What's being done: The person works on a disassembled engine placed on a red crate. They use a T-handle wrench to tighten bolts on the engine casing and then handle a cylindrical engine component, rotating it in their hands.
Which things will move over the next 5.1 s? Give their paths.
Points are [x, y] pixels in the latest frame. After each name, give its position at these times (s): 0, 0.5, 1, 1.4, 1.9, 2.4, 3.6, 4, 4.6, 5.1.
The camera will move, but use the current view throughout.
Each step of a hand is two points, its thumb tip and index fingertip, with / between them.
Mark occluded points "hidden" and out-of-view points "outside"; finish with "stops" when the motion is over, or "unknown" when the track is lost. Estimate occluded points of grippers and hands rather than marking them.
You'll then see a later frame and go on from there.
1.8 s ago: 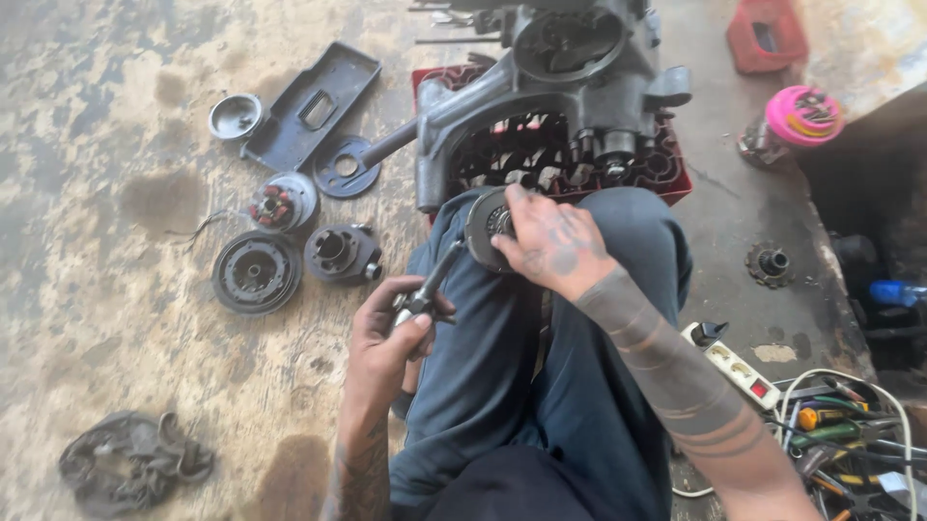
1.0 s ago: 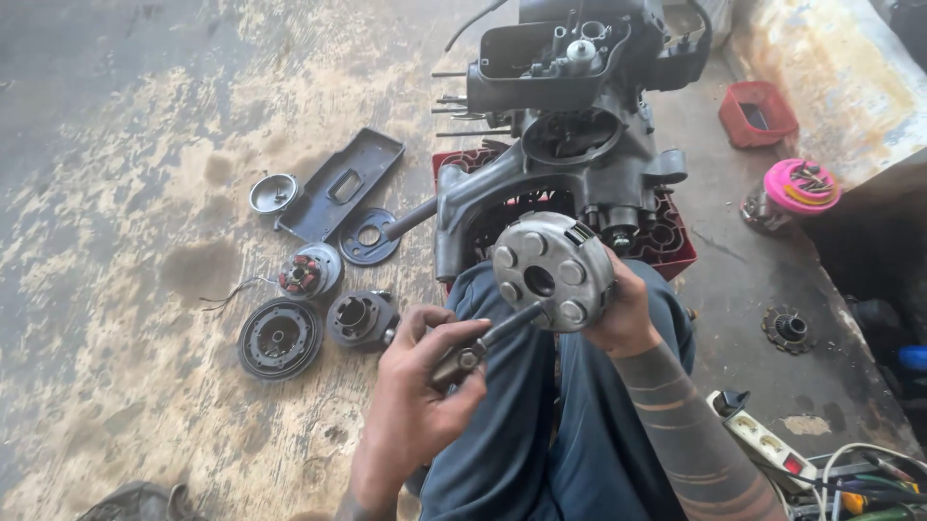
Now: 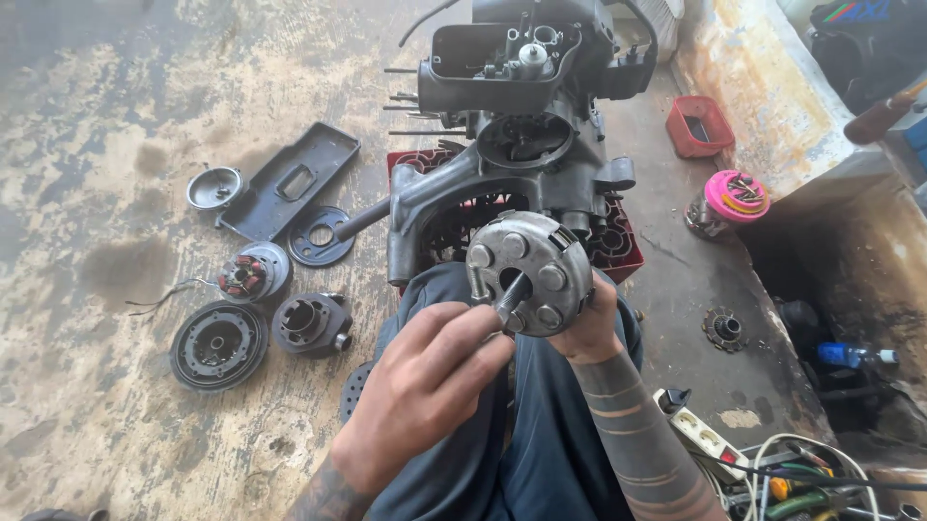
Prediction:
round metal clutch assembly: [529, 274] [517, 274] [503, 278] [512, 277] [528, 277] [521, 277] [470, 323] [478, 326] [451, 332] [473, 326]
threaded T-handle tool: [500, 308] [493, 298] [502, 282] [513, 281] [501, 287] [482, 286] [485, 308] [495, 314] [464, 323] [491, 317]
cylindrical metal sleeve nut: hidden hidden hidden hidden hidden hidden [528, 311] [520, 287] [482, 281] [519, 277]
left hand: [476, 343]/[503, 341] [485, 336]/[493, 319] [485, 315]/[493, 292] [503, 317]/[513, 296] [530, 339]/[511, 249] [506, 334]/[488, 209] [414, 296]/[465, 281] [429, 310]/[466, 297] [392, 316]/[451, 289] [422, 313]/[471, 284]
right hand: [561, 262]/[534, 244] [566, 263]/[539, 239] [544, 265]/[527, 234] [563, 270]/[537, 231] [558, 270]/[533, 231] [558, 271]/[530, 235] [513, 281]/[488, 257] [510, 303]/[504, 285] [478, 300]/[465, 275] [506, 287]/[498, 277]

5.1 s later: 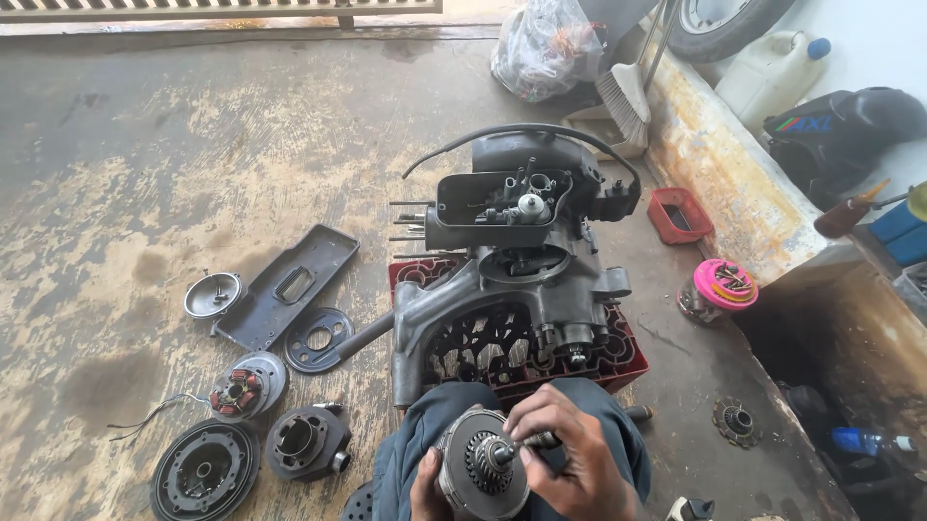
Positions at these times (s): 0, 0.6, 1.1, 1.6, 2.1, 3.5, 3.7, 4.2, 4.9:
round metal clutch assembly: [484, 465] [467, 469] [461, 453] [473, 462] [470, 457] [463, 457] [466, 462] stops
cylindrical metal sleeve nut: [536, 440] [502, 455] [485, 449] [502, 462] [497, 450] [488, 461] [494, 462] stops
left hand: [429, 454]/[478, 412] [412, 454]/[466, 421] [402, 445]/[450, 413] [414, 442]/[460, 415] [412, 440]/[455, 416] [407, 442]/[449, 415] [406, 443]/[452, 413] stops
right hand: [522, 449]/[514, 443] [491, 475]/[487, 442] [480, 475]/[472, 427] [496, 494]/[483, 403] [488, 475]/[495, 382] [496, 480]/[481, 440] [490, 486]/[494, 432] [503, 474]/[503, 437] [490, 477]/[497, 443]

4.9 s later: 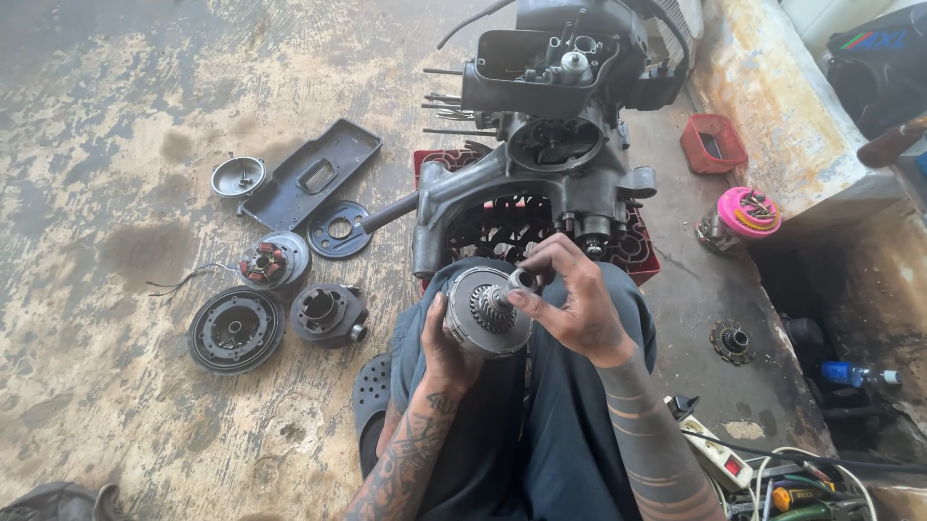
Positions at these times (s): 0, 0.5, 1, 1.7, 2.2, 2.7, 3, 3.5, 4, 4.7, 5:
round metal clutch assembly: [488, 311] [491, 313] [486, 312] [472, 304] [467, 306] [469, 309] [474, 309] [474, 310] [469, 312] [474, 312] [480, 314]
left hand: [434, 285]/[476, 276] [441, 287]/[480, 280] [436, 285]/[476, 275] [426, 290]/[463, 269] [425, 289]/[464, 270] [425, 292]/[467, 273] [428, 292]/[471, 272] [424, 296]/[467, 276] [422, 288]/[455, 271] [424, 291]/[458, 274] [429, 289]/[464, 273]

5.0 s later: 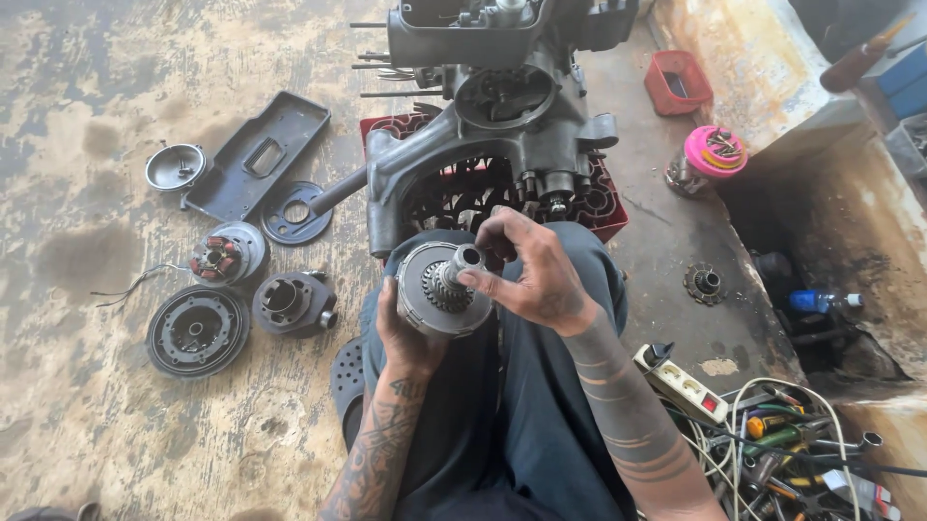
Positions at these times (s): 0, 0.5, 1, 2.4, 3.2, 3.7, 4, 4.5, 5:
round metal clutch assembly: [443, 289] [446, 290] [443, 288] [441, 288] [432, 284] stops
right hand: [460, 273]/[471, 239] [463, 269]/[470, 245] [458, 276]/[465, 241] [450, 276]/[459, 248] [444, 277]/[457, 243] [446, 282]/[464, 253] [450, 276]/[453, 247] [460, 269]/[461, 254] [444, 274]/[445, 237]

